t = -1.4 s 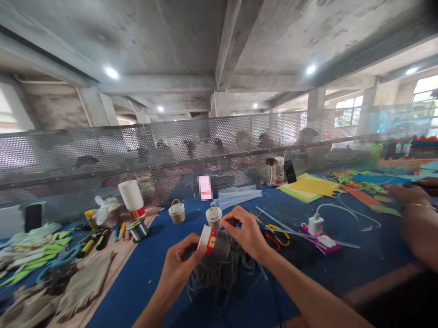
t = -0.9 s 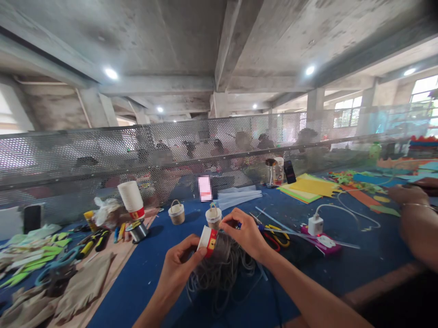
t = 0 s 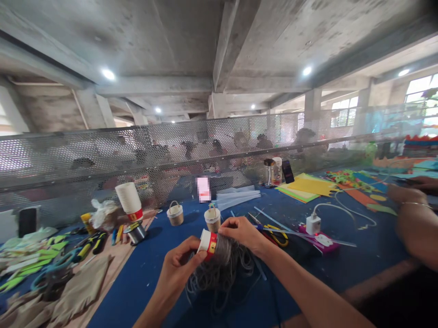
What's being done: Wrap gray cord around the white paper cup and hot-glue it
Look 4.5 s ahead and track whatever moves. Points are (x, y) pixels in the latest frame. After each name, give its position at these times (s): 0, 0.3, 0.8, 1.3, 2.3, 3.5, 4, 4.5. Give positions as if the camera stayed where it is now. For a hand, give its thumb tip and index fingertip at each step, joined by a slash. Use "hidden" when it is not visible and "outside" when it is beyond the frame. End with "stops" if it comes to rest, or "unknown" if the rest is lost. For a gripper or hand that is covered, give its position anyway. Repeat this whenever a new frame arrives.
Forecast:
white paper cup with red band: (214, 245) (212, 239) (209, 245) (208, 238) (204, 236) (214, 249) stops
left hand: (205, 252)/(208, 257) (204, 248)/(207, 251) (197, 242)/(202, 240) (194, 240)/(198, 236) (198, 240)/(200, 239) (206, 249)/(206, 256) (205, 251)/(205, 257) (202, 250)/(202, 255)
right hand: (219, 231)/(219, 234) (222, 220)/(218, 228) (215, 237)/(214, 224) (215, 251)/(214, 220) (221, 230)/(222, 230) (226, 219)/(226, 222) (224, 222)/(224, 224) (223, 223)/(224, 225)

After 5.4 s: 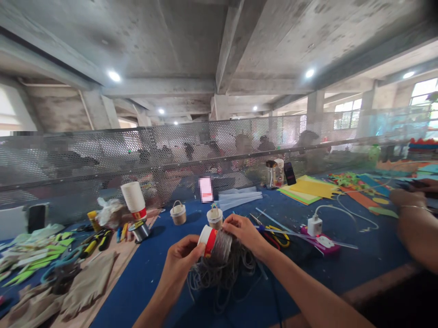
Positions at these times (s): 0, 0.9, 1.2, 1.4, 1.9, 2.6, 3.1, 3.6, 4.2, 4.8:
white paper cup with red band: (214, 243) (205, 234) (207, 235) (205, 236) (207, 236) (205, 234) (206, 226) (207, 222) (202, 222) (203, 223)
blue hot glue gun: (270, 238) (270, 238) (270, 238) (258, 249) (261, 247) (252, 225) (236, 197) (234, 204) (226, 215) (230, 215)
left hand: (205, 245)/(207, 247) (198, 237)/(201, 234) (199, 238)/(201, 235) (199, 238)/(200, 235) (199, 239)/(202, 234) (198, 237)/(201, 235) (200, 227)/(202, 227) (202, 227)/(204, 225) (198, 225)/(199, 224) (198, 226)/(199, 224)
right hand: (223, 226)/(224, 229) (272, 225)/(272, 230) (267, 232)/(271, 242) (252, 231)/(263, 243) (256, 232)/(266, 244) (255, 217)/(254, 220) (232, 214)/(232, 221) (228, 226)/(229, 234) (224, 236)/(229, 238) (226, 233)/(227, 236)

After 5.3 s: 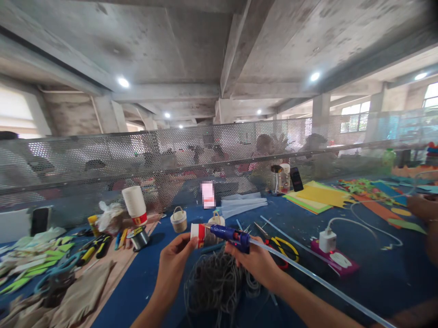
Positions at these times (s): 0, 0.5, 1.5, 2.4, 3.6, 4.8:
white paper cup with red band: (203, 235) (206, 236) (208, 238) (211, 241) stops
blue hot glue gun: (232, 237) (254, 218) (261, 228) (261, 227) (261, 230) hidden
left hand: (198, 238)/(199, 235) (199, 239)/(201, 235) (201, 243)/(203, 236) (206, 244)/(208, 242) stops
right hand: (228, 246)/(230, 249) (246, 222)/(246, 233) (256, 226)/(255, 235) (257, 226)/(255, 236) (257, 228)/(256, 239) unknown

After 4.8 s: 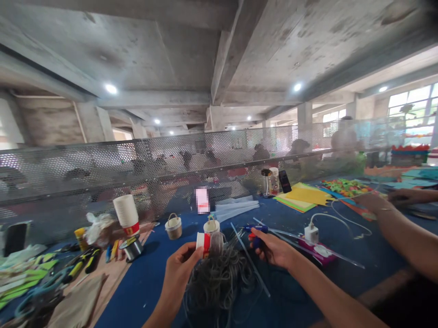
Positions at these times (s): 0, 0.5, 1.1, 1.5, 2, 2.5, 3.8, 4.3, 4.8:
white paper cup with red band: (209, 243) (209, 245) (210, 245) (210, 245) (206, 244) (199, 238) (203, 248) (205, 249) (202, 246)
blue hot glue gun: hidden (263, 242) (266, 244) (264, 241) hidden hidden (264, 239) (264, 230) (227, 221)
left hand: (203, 248)/(205, 246) (203, 248)/(206, 247) (203, 248)/(205, 245) (203, 248)/(206, 246) (200, 247)/(203, 247) (193, 241)/(194, 243) (198, 252)/(198, 249) (199, 253)/(201, 248) (196, 252)/(199, 249)

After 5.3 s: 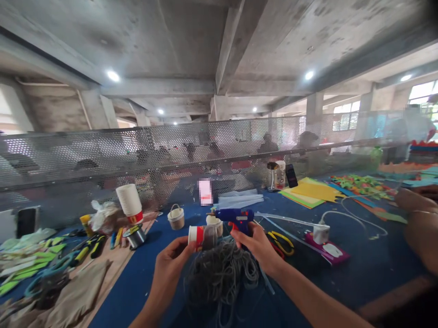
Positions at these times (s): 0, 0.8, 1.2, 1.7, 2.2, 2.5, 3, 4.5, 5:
blue hot glue gun: (236, 218) (227, 239) stops
right hand: (234, 230)/(234, 234) (223, 250)/(228, 255) (223, 251)/(228, 250) (223, 252)/(227, 250) (224, 251)/(227, 250) (224, 251)/(227, 250) (225, 251)/(226, 249) (225, 248)/(229, 248) (224, 251)/(230, 251)

